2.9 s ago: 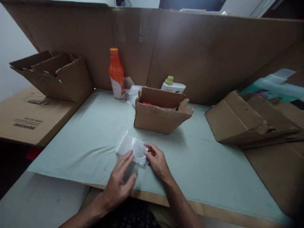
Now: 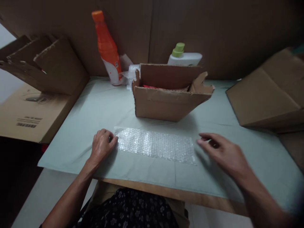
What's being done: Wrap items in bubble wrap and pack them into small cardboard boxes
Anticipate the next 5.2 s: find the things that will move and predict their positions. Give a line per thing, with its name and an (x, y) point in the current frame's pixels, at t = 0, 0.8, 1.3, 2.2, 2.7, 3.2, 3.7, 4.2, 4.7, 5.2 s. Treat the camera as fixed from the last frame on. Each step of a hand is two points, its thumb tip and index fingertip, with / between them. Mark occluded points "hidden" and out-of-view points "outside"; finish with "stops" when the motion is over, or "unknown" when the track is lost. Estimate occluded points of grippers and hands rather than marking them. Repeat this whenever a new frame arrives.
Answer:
bubble wrap strip: (155, 145) (157, 144) (157, 144) (157, 144) (160, 175) (157, 179) (153, 155) (153, 163) (152, 165) (149, 160)
small cardboard box with red and pink packets: (166, 95) (166, 95) (160, 107) (157, 100) stops
left hand: (116, 137)/(113, 139) (138, 122)/(133, 105) (135, 125)/(136, 127) (112, 145)/(109, 133) (128, 134)/(130, 133) (141, 170)/(149, 151) (144, 162)/(143, 142) (141, 171)/(146, 160) (142, 172)/(149, 162) (143, 163)/(135, 145)
right hand: (193, 140)/(196, 137) (191, 126)/(196, 114) (177, 125)/(176, 123) (199, 152)/(196, 142) (192, 193)/(192, 171) (177, 202)/(161, 192) (161, 187)/(157, 172) (160, 174)/(155, 166) (159, 174)/(155, 167) (155, 164)/(153, 158)

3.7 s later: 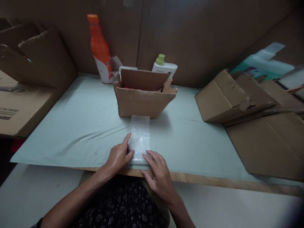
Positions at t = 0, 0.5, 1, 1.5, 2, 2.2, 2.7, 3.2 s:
bubble wrap strip: (139, 141) (139, 146) (138, 147) (135, 144) (144, 146) (157, 140) (166, 78) (139, 95)
left hand: (131, 151)/(130, 133) (128, 156)/(133, 148) (130, 157)/(136, 147) (130, 148)/(123, 136) (138, 145)/(134, 127) (131, 106)/(131, 87) (127, 106)/(132, 104) (126, 104)/(132, 102)
right hand: (145, 168)/(142, 155) (144, 157)/(140, 152) (144, 156)/(141, 151) (141, 149)/(139, 145) (148, 154)/(147, 153) (161, 146)/(161, 144) (176, 84)/(174, 81) (149, 99)/(150, 101)

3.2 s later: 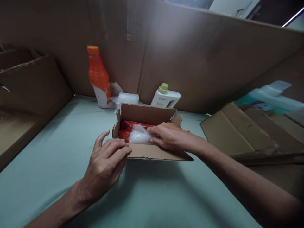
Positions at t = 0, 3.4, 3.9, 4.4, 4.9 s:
bubble wrap strip: (140, 136) (174, 132) (171, 133) (173, 133) (194, 127)
left hand: (123, 152)/(131, 151) (143, 137)/(139, 138) unknown
right hand: (152, 139)/(153, 141) (181, 143)/(180, 145) (177, 145)/(176, 145) (178, 145)/(177, 146) (193, 139)/(192, 133)

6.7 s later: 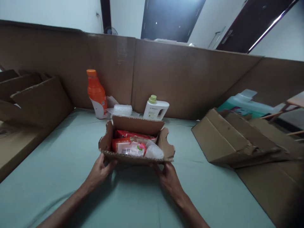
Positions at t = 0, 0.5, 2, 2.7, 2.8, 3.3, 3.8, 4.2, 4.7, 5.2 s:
small cardboard box with red and pink packets: (136, 143) (134, 174) outside outside outside outside outside outside outside outside
small cardboard box with rice cracker bag: (219, 137) (219, 137) (219, 137) (219, 137) (219, 137) (219, 137) (219, 137) (225, 141) (135, 170) (142, 159)
left hand: (116, 160)/(114, 153) (101, 192)/(100, 201) outside outside outside outside (104, 196)/(111, 183) (107, 199)/(111, 183) (112, 192)/(108, 175) (116, 178)/(116, 163)
right hand: (151, 162)/(150, 154) (155, 194)/(149, 195) (4, 140)/(0, 122) outside/(3, 111) outside/(8, 111) (42, 151)/(35, 146) (169, 151)/(164, 146) (227, 141)/(227, 142) (174, 201)/(164, 194) (161, 178)/(162, 171)

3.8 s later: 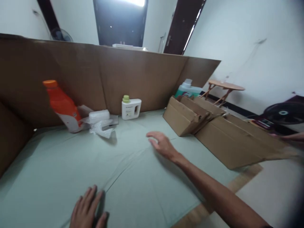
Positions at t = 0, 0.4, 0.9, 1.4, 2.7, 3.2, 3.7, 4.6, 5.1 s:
small cardboard box with rice cracker bag: (181, 117) (183, 118) (127, 166) (130, 155) (130, 142) (128, 143) (119, 138) (113, 133) (113, 133)
bubble wrap strip: (99, 116) (99, 116) (99, 116) (99, 116) (54, 143) (118, 212) (119, 209) (109, 214) (131, 199)
left hand: (104, 207)/(108, 191) (108, 208)/(108, 191) (111, 197)/(102, 185) (111, 183)/(108, 170) (48, 155)/(44, 153) outside (104, 158)/(99, 145) (98, 212)/(96, 215) (96, 211)/(91, 198)
right hand: (150, 139)/(145, 137) (183, 117)/(184, 118) (162, 173)/(153, 170) (150, 163)/(149, 157) (148, 156)/(148, 148) (153, 166)/(151, 151) (132, 151)/(132, 142) outside/(112, 200) (163, 184)/(163, 185)

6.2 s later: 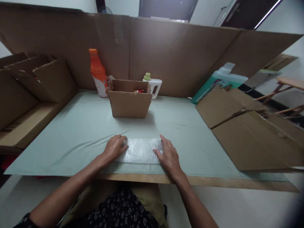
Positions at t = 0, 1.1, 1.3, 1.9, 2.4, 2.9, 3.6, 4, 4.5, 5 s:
bubble wrap strip: (141, 151) (129, 136) (129, 138) (133, 143) (126, 150) (128, 142) (131, 143) (130, 145) (127, 144) (133, 151)
left hand: (126, 144)/(127, 138) (130, 146)/(130, 132) (121, 144)/(121, 133) (113, 135)/(114, 131) (118, 136)/(125, 126) (120, 151)/(122, 142) (123, 147)/(125, 139) (124, 150)/(128, 141) (124, 143)/(125, 140) (138, 151)/(141, 149)
right hand: (158, 147)/(162, 135) (132, 140)/(131, 130) (138, 141)/(139, 131) (146, 143)/(145, 135) (130, 165)/(129, 162) (142, 158)/(140, 149) (133, 153)/(128, 146) (134, 152)/(130, 144) (131, 146)/(129, 141) (137, 147)/(132, 143)

